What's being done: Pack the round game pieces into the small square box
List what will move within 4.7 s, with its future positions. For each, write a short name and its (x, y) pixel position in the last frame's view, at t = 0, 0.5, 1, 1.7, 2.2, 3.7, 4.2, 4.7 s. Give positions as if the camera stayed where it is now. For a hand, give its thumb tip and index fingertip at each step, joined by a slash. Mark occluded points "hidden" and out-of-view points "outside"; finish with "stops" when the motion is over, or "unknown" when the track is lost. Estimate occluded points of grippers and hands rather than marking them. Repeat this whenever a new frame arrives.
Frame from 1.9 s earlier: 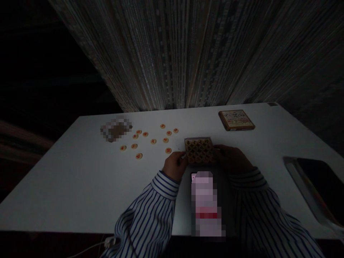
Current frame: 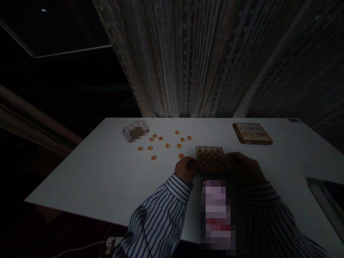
round wooden game piece with red character: (182, 139) (182, 139) (182, 139) (182, 139) (182, 139) (183, 138) (189, 141) (197, 150)
left hand: (194, 164)/(196, 163) (191, 164)/(193, 160) (173, 166)/(176, 162) (154, 159)/(155, 156) (174, 148)/(173, 141) (182, 138)/(181, 138) (190, 143)/(189, 139) (200, 152)/(198, 146)
right hand: (227, 157)/(226, 158) (224, 156)/(222, 156) (202, 153)/(202, 155) (194, 146)/(192, 145) (193, 139)/(191, 138) (196, 135)/(194, 132) (203, 140)/(200, 136) (216, 149)/(211, 147)

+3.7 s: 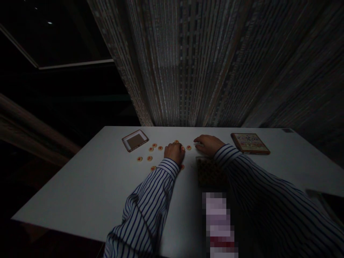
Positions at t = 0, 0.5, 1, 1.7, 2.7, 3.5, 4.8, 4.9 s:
round wooden game piece with red character: (183, 148) (189, 151) (198, 161) hidden hidden hidden hidden hidden
left hand: (182, 148)/(181, 148) (190, 154)/(189, 150) (200, 163)/(198, 158) (206, 176)/(206, 170) (203, 173)/(206, 171) (203, 171)/(203, 169) stops
right hand: (196, 146)/(194, 142) (204, 151)/(200, 147) (216, 160)/(211, 158) (212, 174)/(209, 172) (212, 175)/(206, 173) (211, 174)/(206, 169) (209, 177)/(203, 170) (209, 176)/(203, 170)

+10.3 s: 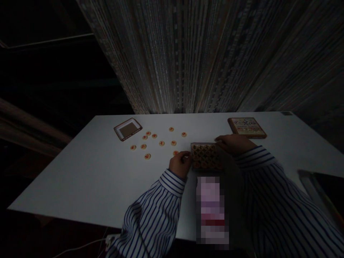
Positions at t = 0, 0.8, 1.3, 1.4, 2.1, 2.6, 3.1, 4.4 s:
left hand: (189, 157)/(191, 154) (190, 158)/(191, 155) (189, 157)/(191, 154) (189, 157)/(191, 154) (191, 160)/(193, 156) (191, 160)/(193, 157) (190, 159)/(192, 155) (174, 144)/(175, 140)
right hand: (218, 143)/(216, 141) (218, 144)/(214, 143) (219, 144)/(214, 141) (217, 144)/(213, 140) (218, 152)/(213, 145) (219, 153)/(214, 148) (219, 153)/(215, 148) (192, 143)/(189, 141)

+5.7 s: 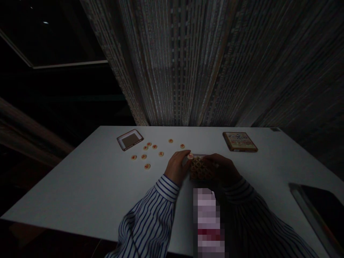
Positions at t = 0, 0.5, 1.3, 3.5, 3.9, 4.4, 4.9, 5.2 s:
left hand: (190, 159)/(191, 152) (196, 168)/(199, 159) (194, 165)/(197, 162) (186, 165)/(188, 164) stops
right hand: (205, 161)/(203, 161) (203, 163)/(200, 161) (202, 165)/(198, 162) (202, 170)/(200, 167) stops

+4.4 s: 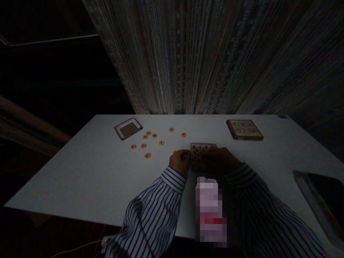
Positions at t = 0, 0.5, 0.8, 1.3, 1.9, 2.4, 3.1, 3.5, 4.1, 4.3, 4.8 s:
left hand: (188, 154)/(190, 153) (188, 154)/(190, 153) (188, 154)/(190, 153) (188, 154)/(190, 153) (190, 156)/(190, 153) (190, 157)/(192, 154) (190, 157)/(192, 154) (190, 156)/(191, 154) (169, 155)/(170, 156) (156, 155)/(158, 156) (135, 157)/(137, 154)
right hand: (205, 159)/(202, 157) (204, 159)/(202, 158) (204, 159)/(202, 157) (205, 159)/(203, 158) (218, 150)/(217, 147) (217, 151)/(215, 148) (218, 152)/(215, 149) (220, 149)/(218, 148) (208, 141)/(207, 142) (197, 140)/(197, 142) (168, 146)/(168, 147)

